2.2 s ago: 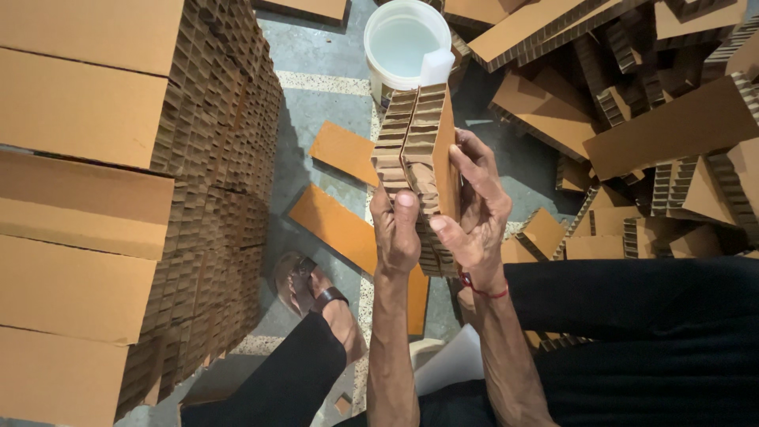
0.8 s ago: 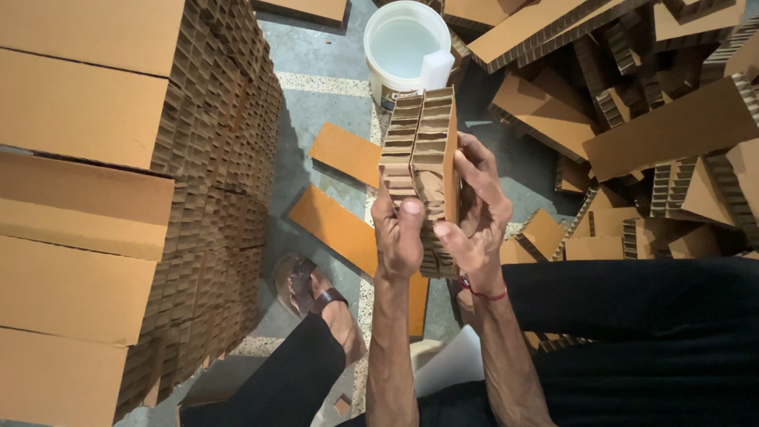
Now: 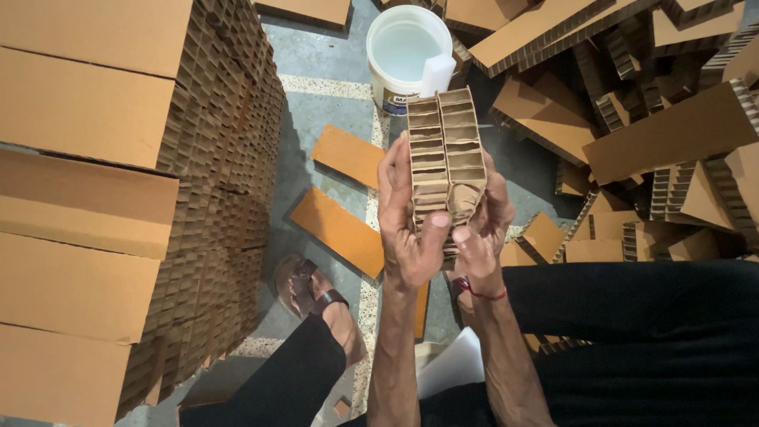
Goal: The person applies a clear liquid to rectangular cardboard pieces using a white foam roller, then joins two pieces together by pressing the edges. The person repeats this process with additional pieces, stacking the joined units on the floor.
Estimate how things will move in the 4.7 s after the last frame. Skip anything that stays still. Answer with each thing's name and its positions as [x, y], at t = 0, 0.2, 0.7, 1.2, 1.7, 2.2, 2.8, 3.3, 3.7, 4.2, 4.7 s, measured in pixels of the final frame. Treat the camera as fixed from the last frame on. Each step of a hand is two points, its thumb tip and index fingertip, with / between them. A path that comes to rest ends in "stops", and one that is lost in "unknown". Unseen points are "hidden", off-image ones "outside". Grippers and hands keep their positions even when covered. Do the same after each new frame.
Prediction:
joined pair of honeycomb cardboard pieces: [447, 172] [446, 171] [440, 172] [441, 172] [428, 164] [423, 160] [441, 157] [362, 147] [335, 146] [323, 147] [319, 149]
left hand: [448, 211]/[408, 147] [447, 209]/[410, 145] [439, 207]/[406, 143] [400, 193]/[382, 130] [424, 187]/[418, 145] [416, 178]/[403, 134] [418, 172]/[402, 132] [377, 188]/[326, 141] [364, 197]/[299, 158] [365, 202]/[292, 166] [361, 203]/[284, 174]
right hand: [455, 225]/[460, 167] [455, 224]/[463, 162] [452, 224]/[457, 161] [457, 171]/[455, 115] [442, 136]/[443, 99] [436, 137]/[440, 95] [444, 163]/[470, 98] [475, 201]/[524, 132] [451, 221]/[494, 145] [449, 228]/[490, 145] [444, 227]/[480, 139]

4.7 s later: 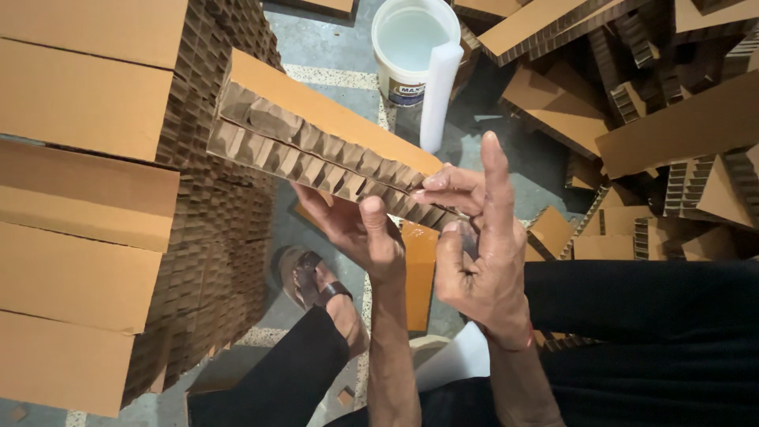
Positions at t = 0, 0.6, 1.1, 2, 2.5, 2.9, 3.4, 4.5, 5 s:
joined pair of honeycomb cardboard pieces: [331, 144] [319, 148] [323, 148] [313, 150] [328, 147] [326, 149] [379, 136] [535, 127] [561, 134]
left hand: [372, 199]/[296, 169] [360, 203]/[293, 166] [369, 201]/[283, 174] [359, 203]/[278, 174] [375, 203]/[284, 176] [368, 202]/[287, 170] [374, 192]/[366, 147] [522, 260]/[470, 146] [514, 247]/[484, 152]
right hand: [455, 224]/[496, 136] [463, 222]/[526, 148] [450, 226]/[497, 141] [455, 227]/[499, 150] [455, 231]/[488, 143] [479, 214]/[546, 140] [469, 197]/[454, 142] [550, 169]/[512, 153] [574, 178]/[533, 146]

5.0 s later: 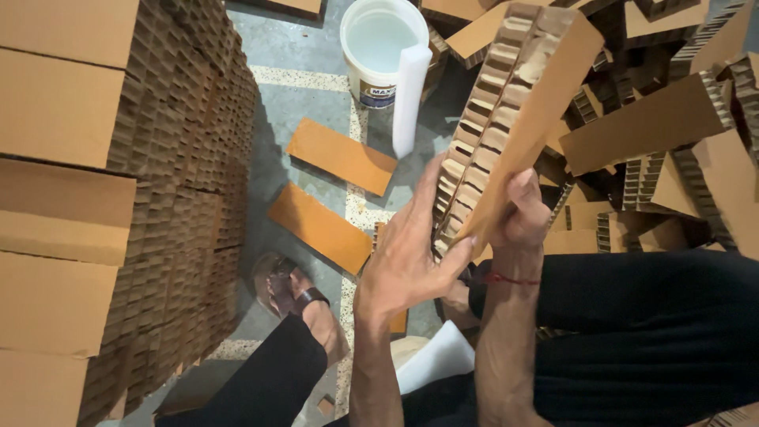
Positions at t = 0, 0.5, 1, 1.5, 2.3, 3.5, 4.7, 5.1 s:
joined pair of honeycomb cardboard pieces: [512, 128] [522, 136] [535, 135] [538, 139] [530, 144] [500, 153] [470, 165] [461, 169]
left hand: [467, 243]/[436, 147] [471, 246]/[440, 155] [476, 245]/[446, 158] [458, 219]/[462, 158] [445, 218]/[446, 171] [433, 207]/[431, 174] [410, 204]/[408, 152] [402, 201]/[403, 166]
right hand: [528, 173]/[490, 141] [529, 174]/[503, 140] [537, 178]/[511, 145] [533, 189]/[521, 148] [518, 191]/[508, 154] [488, 210]/[509, 161] [459, 231]/[473, 170] [454, 231]/[462, 165]

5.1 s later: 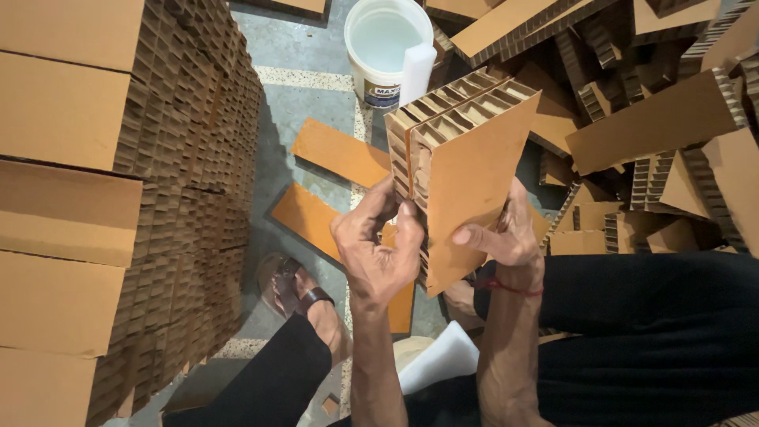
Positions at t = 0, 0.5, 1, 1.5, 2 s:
joined pair of honeycomb cardboard pieces: [463, 172] [453, 179] [450, 181] [442, 190] [442, 189]
right hand: [457, 234]/[464, 167] [452, 238]/[468, 169] [453, 239]/[466, 171] [451, 247]/[451, 181] [453, 244]/[450, 180]

